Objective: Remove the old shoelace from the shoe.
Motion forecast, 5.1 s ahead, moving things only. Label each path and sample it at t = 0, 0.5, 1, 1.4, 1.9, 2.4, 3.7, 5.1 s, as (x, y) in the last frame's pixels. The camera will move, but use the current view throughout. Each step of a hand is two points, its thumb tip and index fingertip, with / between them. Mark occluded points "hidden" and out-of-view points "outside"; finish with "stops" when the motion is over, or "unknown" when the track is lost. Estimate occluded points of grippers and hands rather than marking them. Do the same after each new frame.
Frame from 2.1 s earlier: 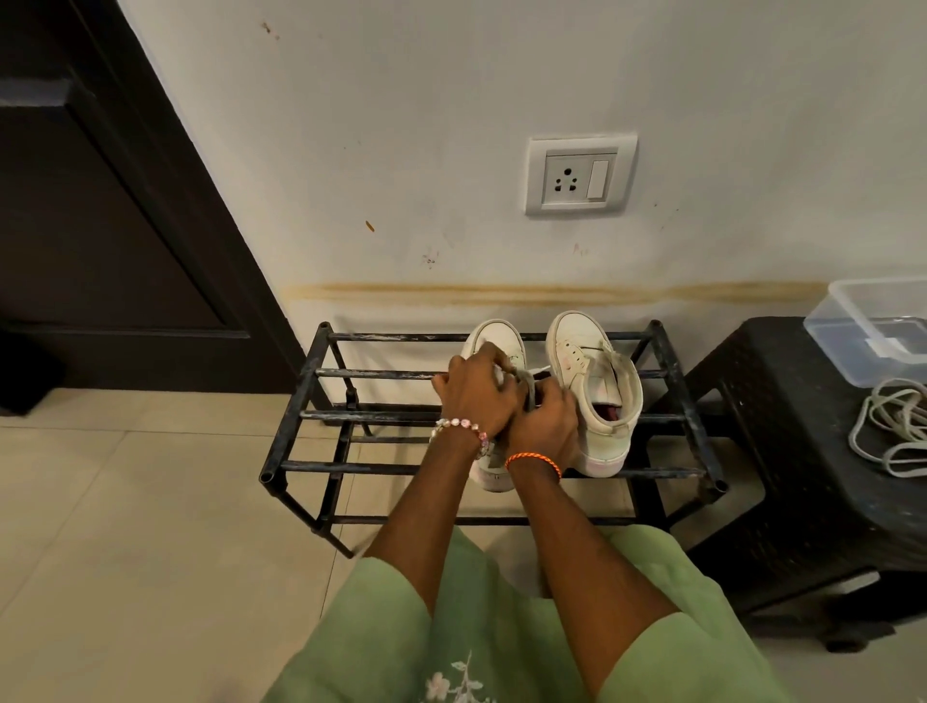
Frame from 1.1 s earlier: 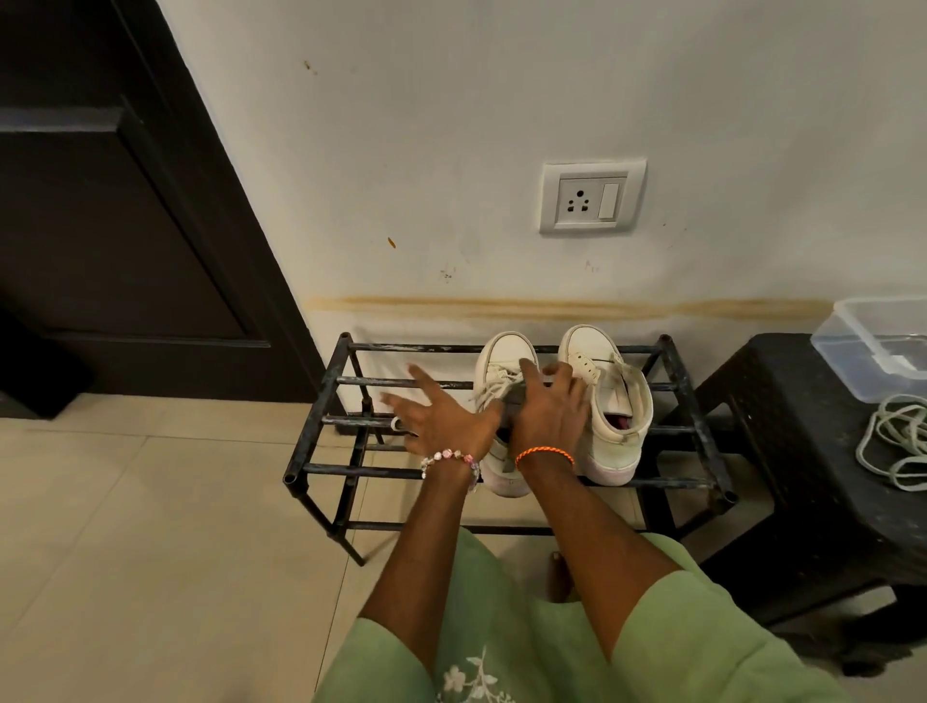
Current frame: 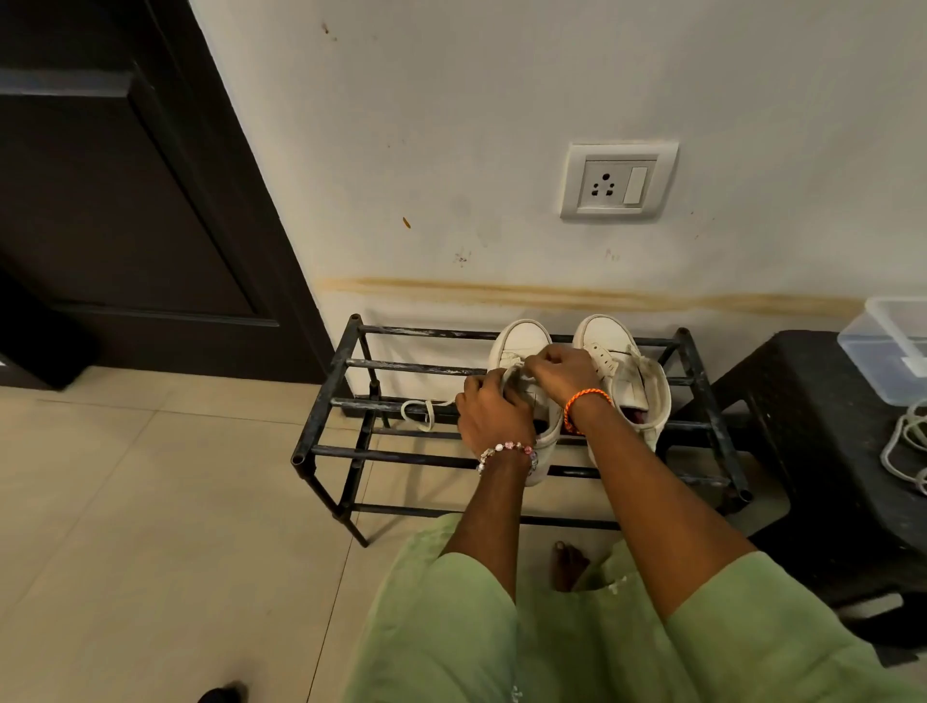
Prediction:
white shoelace: (517, 365) (518, 367) (524, 362) (514, 367) (529, 375) (518, 367) (515, 368) (545, 369)
left hand: (503, 385)/(500, 371) (502, 386)/(500, 372) (503, 391)/(499, 373) (504, 385)/(500, 375) (503, 389)/(498, 371) (505, 389)/(501, 373) (509, 387)/(503, 370) (536, 364)/(531, 356)
right hand: (527, 359)/(528, 369) (529, 374)/(524, 370) (528, 364)/(538, 349) (526, 373)/(524, 372) (543, 397)/(538, 394) (525, 376)/(522, 376) (522, 372)/(523, 364) (559, 372)/(560, 376)

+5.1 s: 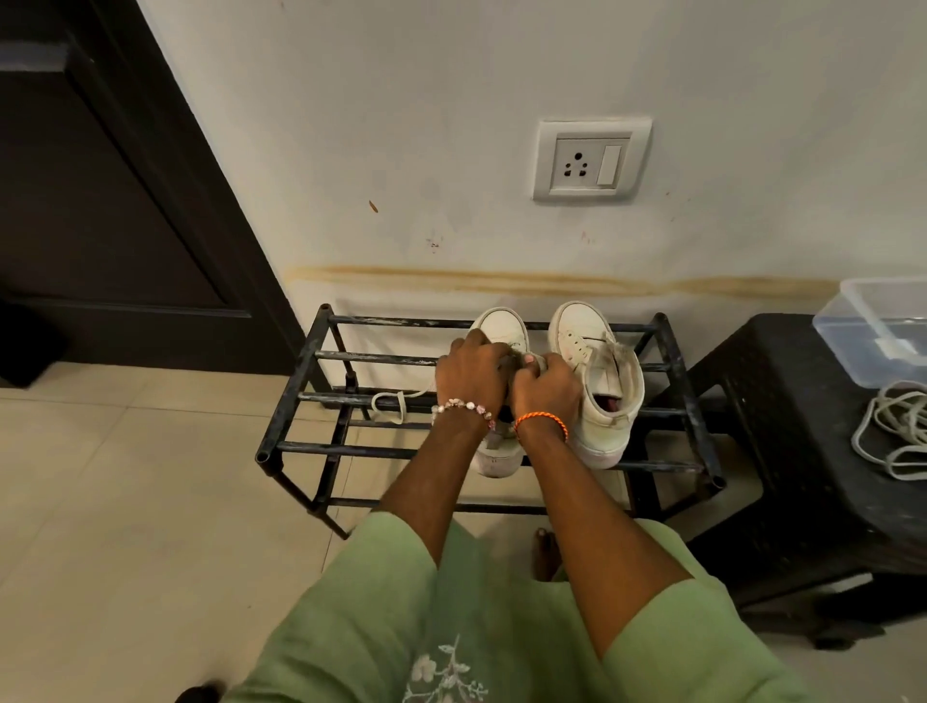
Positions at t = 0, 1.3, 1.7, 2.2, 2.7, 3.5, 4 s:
white shoelace: (519, 358) (515, 358) (499, 331) (513, 355) (495, 328) (504, 347) (502, 351)
left hand: (509, 352)/(505, 344) (511, 359)/(508, 350) (492, 314)/(493, 308) (514, 349)/(508, 346) (476, 297)/(475, 291) (494, 320)/(493, 316) (486, 342)/(438, 324)

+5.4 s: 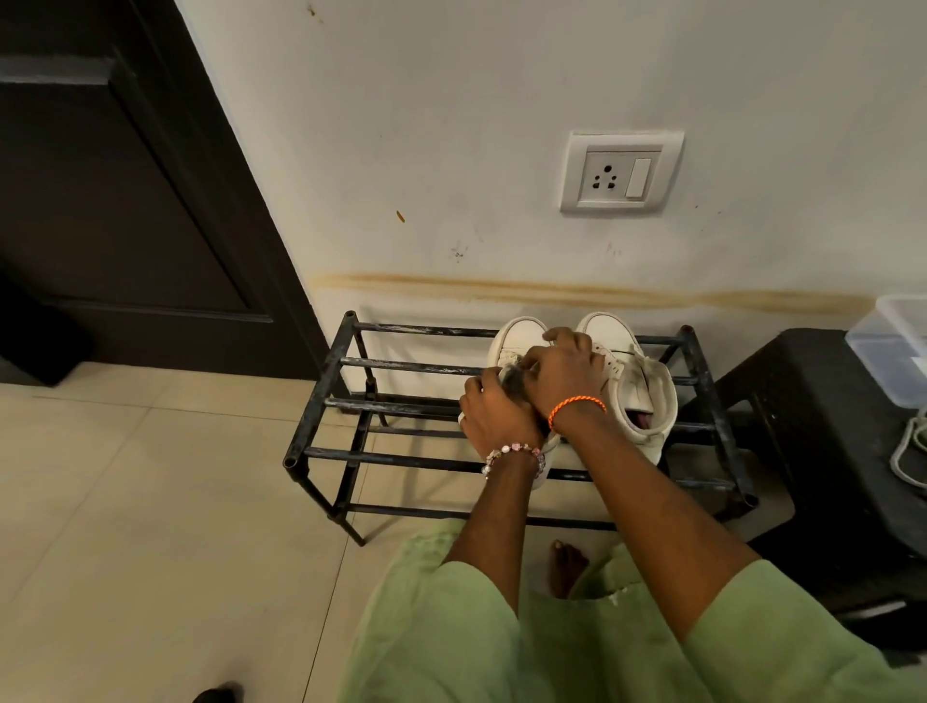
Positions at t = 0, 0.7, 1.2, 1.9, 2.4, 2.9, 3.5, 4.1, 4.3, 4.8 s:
white shoelace: (514, 362) (536, 338) (516, 362) (519, 356) (535, 358) (518, 355) (558, 358) (519, 361) (526, 361) (544, 363)
left hand: (509, 384)/(498, 375) (506, 398)/(493, 371) (508, 387)/(494, 371) (511, 392)/(495, 370) (509, 397)/(492, 368) (510, 390)/(495, 371) (509, 399)/(491, 369) (508, 389)/(491, 367) (524, 386)/(495, 367) (537, 357)/(529, 344)
right hand: (528, 369)/(524, 362) (555, 309)/(555, 305) (524, 369)/(518, 362) (526, 351)/(528, 353) (545, 352)/(542, 356) (524, 354)/(524, 336) (587, 332)/(589, 329) (544, 380)/(537, 372) (553, 372)/(557, 377) (562, 371)/(562, 374)

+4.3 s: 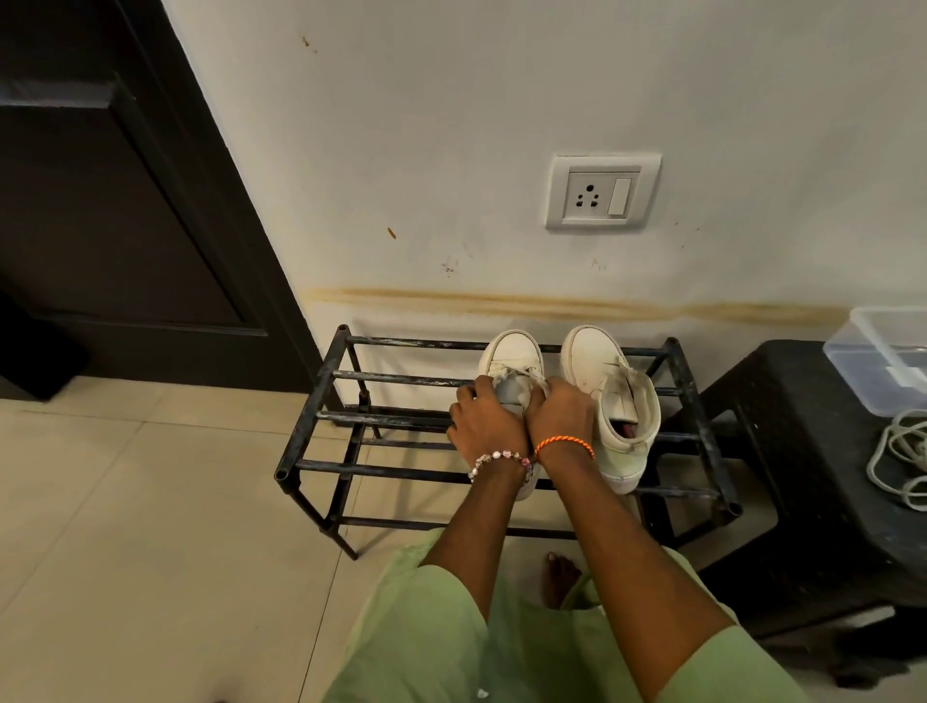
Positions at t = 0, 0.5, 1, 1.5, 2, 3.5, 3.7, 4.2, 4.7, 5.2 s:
white shoelace: (514, 373) (532, 375) (508, 368) (528, 376) (500, 366) (529, 377) (531, 378) (503, 344) (530, 376) (531, 350)
left hand: (512, 397)/(484, 379) (525, 369)/(518, 356) (481, 361)/(488, 369) (528, 378)/(523, 366) (504, 324)/(511, 331) (524, 368)/(520, 367) (524, 373)/(517, 367) (500, 315)/(508, 315) (526, 374)/(524, 370) (523, 321)/(523, 323)

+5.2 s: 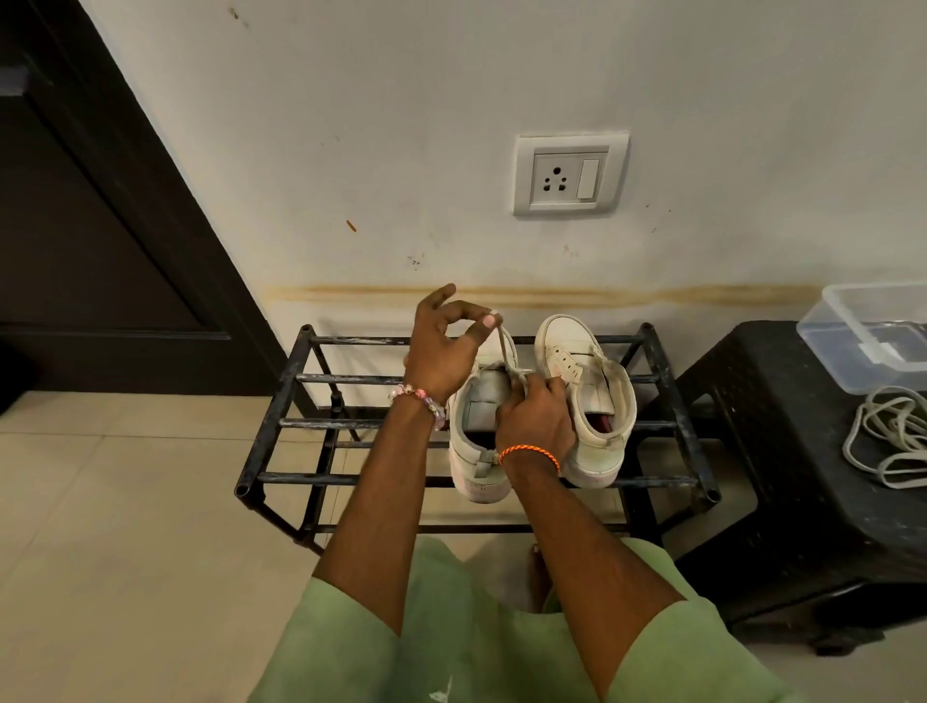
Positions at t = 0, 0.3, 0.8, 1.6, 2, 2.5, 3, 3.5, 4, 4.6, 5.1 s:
white shoelace: (503, 345) (510, 369) (505, 370) (491, 370) (438, 379) (469, 366) (481, 357) (470, 366) (475, 368) stops
left hand: (493, 315)/(493, 317) (503, 357)/(494, 339) (496, 370)/(500, 369) (479, 394)/(473, 382) (411, 322)/(426, 334) (465, 406)/(465, 379) (458, 403)/(456, 370) stops
right hand: (521, 385)/(525, 382) (522, 387)/(523, 385) (523, 382)/(525, 383) (526, 384)/(528, 384) (527, 385)/(530, 380) (479, 381)/(478, 360) (499, 339)/(497, 341) (482, 372)/(485, 356) (487, 369)/(476, 377) (488, 360)/(485, 354) (490, 355)/(485, 356)

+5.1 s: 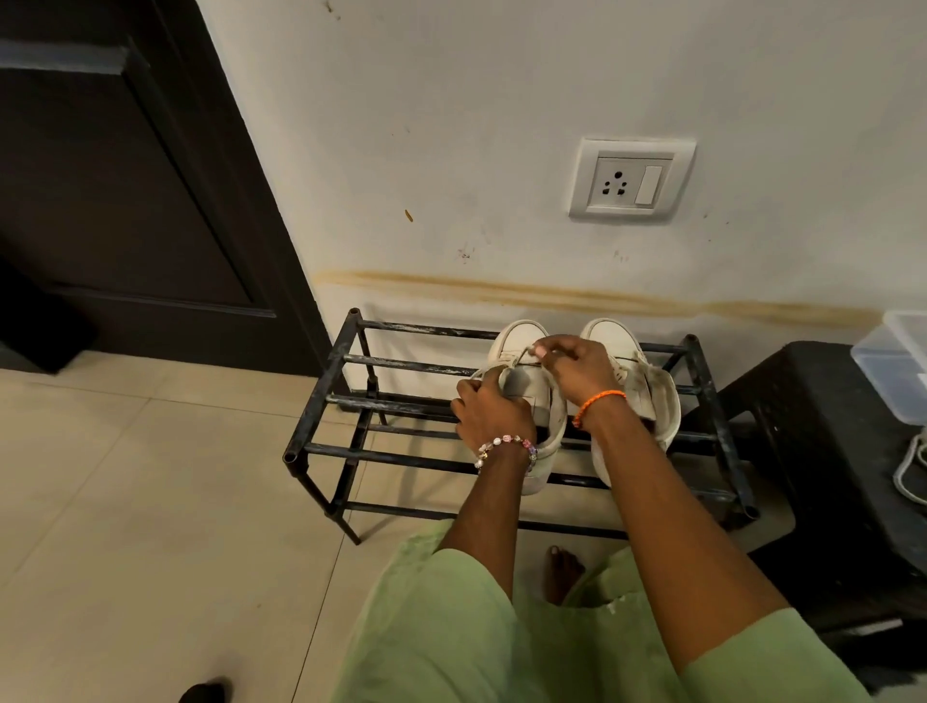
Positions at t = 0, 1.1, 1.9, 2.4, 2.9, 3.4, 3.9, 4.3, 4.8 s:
white shoelace: (521, 357) (523, 374) (523, 366) (548, 363) (535, 349) (552, 357) (554, 356) (543, 339) (551, 361)
left hand: (504, 398)/(500, 366) (502, 401)/(496, 366) (505, 396)/(498, 363) (531, 368)/(535, 354) (510, 342)/(525, 346) (534, 360)/(532, 346) (547, 350)/(545, 350) (532, 307)/(535, 303) (544, 362)/(539, 360)
right hand: (534, 351)/(529, 352) (546, 396)/(544, 389) (531, 377)/(548, 361) (560, 378)/(565, 368) (562, 381)/(569, 372) (564, 379)/(567, 373) (561, 384)/(567, 375) (558, 386)/(563, 377) (558, 376)/(563, 375)

